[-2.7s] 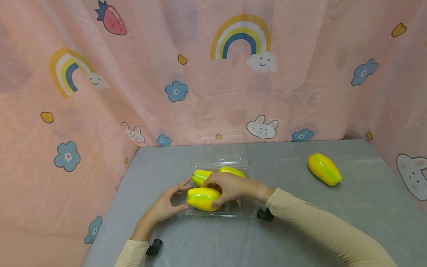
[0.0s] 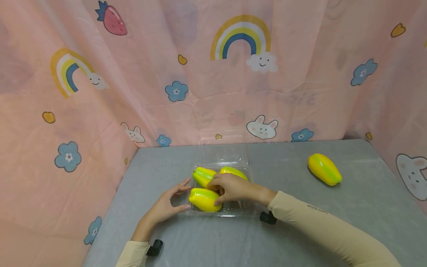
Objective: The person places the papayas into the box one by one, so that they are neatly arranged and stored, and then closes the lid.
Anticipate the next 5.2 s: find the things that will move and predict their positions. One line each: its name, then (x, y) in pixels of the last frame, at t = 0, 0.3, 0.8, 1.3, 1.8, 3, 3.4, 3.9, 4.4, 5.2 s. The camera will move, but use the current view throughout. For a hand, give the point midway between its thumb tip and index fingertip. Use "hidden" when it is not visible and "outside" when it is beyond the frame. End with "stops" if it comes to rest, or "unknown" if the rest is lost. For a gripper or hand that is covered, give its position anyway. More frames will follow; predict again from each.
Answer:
right hand: (216, 196) (218, 194) (229, 185) (263, 167) (294, 157) (325, 156) (329, 159) (328, 164) (326, 164) (324, 164)

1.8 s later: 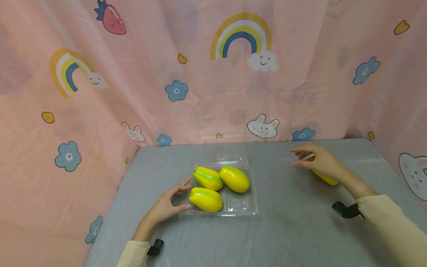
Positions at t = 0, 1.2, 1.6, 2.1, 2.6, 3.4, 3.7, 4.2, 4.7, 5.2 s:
yellow papaya: (326, 171) (327, 169) (327, 169) (324, 166) (323, 165) (320, 165) (316, 164) (312, 163) (300, 164) (286, 167)
right hand: (295, 157) (327, 155) (331, 158) (329, 164) (328, 163) (326, 163) (322, 162) (317, 162) (307, 162) (294, 166)

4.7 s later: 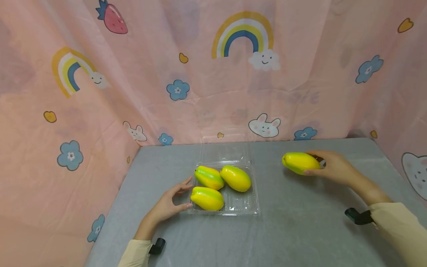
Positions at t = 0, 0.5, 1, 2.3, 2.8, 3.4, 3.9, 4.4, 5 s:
yellow papaya: (302, 163) (288, 167) (276, 171) (253, 177) (242, 179) (236, 187) (235, 190) (236, 194) (236, 198)
right hand: (309, 162) (296, 166) (285, 171) (261, 176) (251, 178) (244, 185) (244, 188) (243, 193) (243, 196)

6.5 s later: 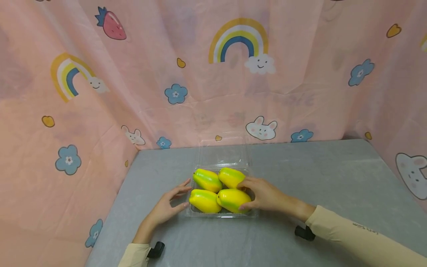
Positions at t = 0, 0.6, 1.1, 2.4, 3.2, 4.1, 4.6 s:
left hand: (197, 195) (190, 178) (194, 159) (200, 152) (198, 150) (192, 167) (188, 179)
right hand: (242, 197) (253, 164) (256, 150) (253, 146) (254, 144) (261, 161) (263, 176)

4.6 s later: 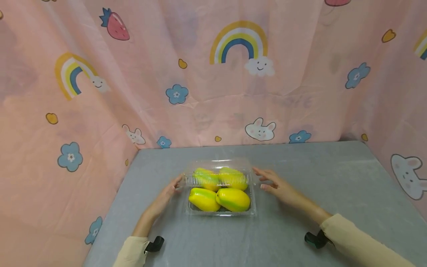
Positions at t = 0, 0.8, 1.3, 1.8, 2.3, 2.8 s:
left hand: (188, 177) (194, 190) stops
right hand: (261, 176) (258, 187) (257, 191) stops

